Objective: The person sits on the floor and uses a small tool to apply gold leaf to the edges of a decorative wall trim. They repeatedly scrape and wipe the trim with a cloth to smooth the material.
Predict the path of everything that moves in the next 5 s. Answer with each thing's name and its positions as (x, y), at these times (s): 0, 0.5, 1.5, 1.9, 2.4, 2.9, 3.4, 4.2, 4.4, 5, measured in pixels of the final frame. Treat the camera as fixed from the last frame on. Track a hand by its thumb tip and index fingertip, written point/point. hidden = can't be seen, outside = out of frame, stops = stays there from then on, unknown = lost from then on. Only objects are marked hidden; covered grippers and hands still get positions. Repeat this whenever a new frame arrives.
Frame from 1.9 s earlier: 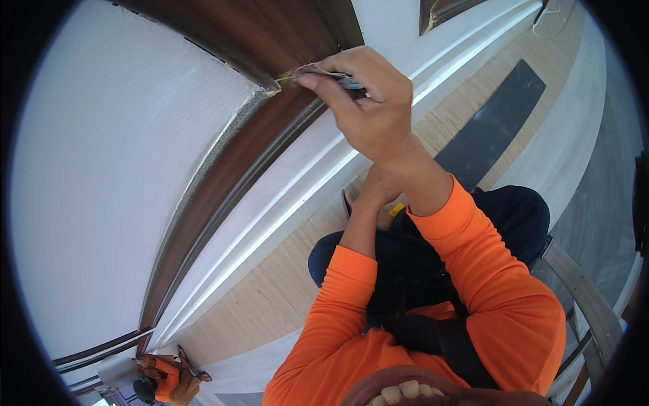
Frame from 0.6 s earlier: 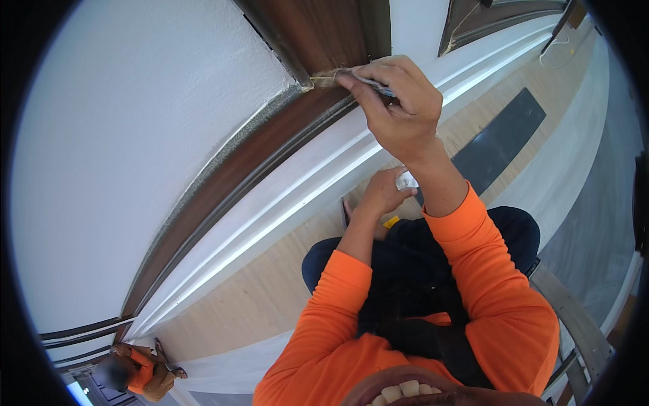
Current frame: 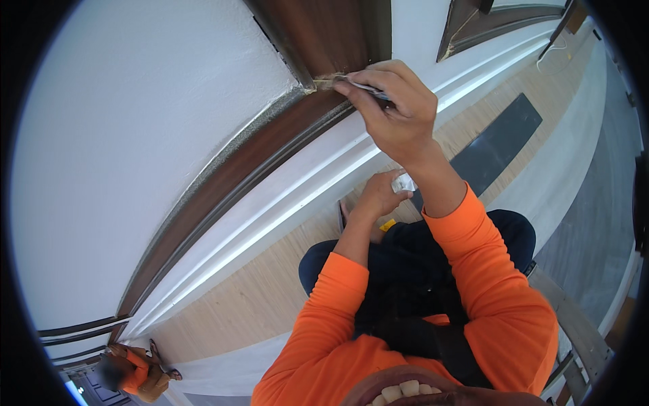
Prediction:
folded piece of sandpaper: (365, 87) (343, 89) (346, 88) (341, 76) (343, 86) (336, 99) (341, 91) (351, 92) (369, 75) (374, 85)
right hand: (340, 86)/(348, 78) (333, 90)/(339, 80) (324, 90)/(331, 83) (320, 81)/(328, 75) (322, 86)/(326, 80) (320, 102)/(319, 89) (337, 91)/(339, 78) (353, 93)/(350, 82) (358, 85)/(358, 74) (354, 79)/(358, 70)

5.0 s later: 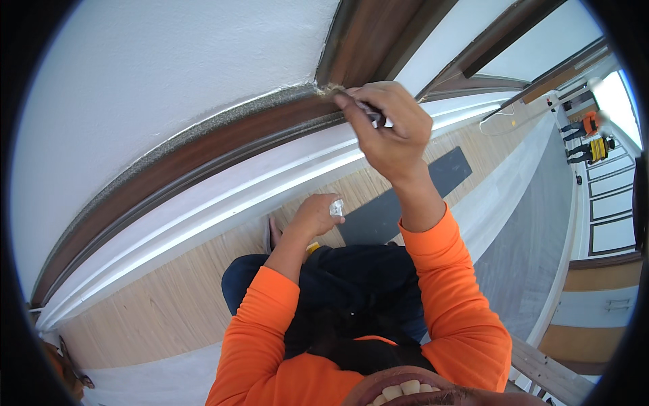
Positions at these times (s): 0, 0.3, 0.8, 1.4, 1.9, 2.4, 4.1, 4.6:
folded piece of sandpaper: (365, 108) (367, 96) (362, 99) (362, 107) (369, 108) (388, 108) (354, 111) (353, 104)
right hand: (347, 97)/(358, 91) (348, 95)/(359, 89) (350, 94)/(361, 88) (346, 97)/(353, 90) (354, 106)/(362, 98) (372, 114)/(377, 103) (366, 110)/(361, 105) (363, 106)/(356, 101)

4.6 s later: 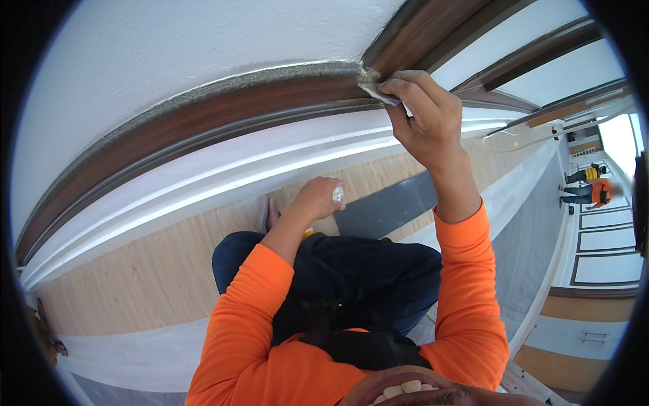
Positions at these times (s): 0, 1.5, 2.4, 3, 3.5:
folded piece of sandpaper: (379, 93) (355, 191) (310, 187) (335, 196) (343, 198)
small white cloth: (338, 194) (347, 216) (367, 49) (331, 87) (353, 84)
left hand: (341, 210)/(342, 186) (351, 189)/(349, 184) (322, 184)/(325, 184) (336, 177)/(337, 182) (346, 186)/(348, 185)
right hand: (388, 98)/(384, 90) (363, 194)/(362, 179) (362, 82)/(390, 62) (341, 107)/(339, 83) (358, 100)/(363, 81)

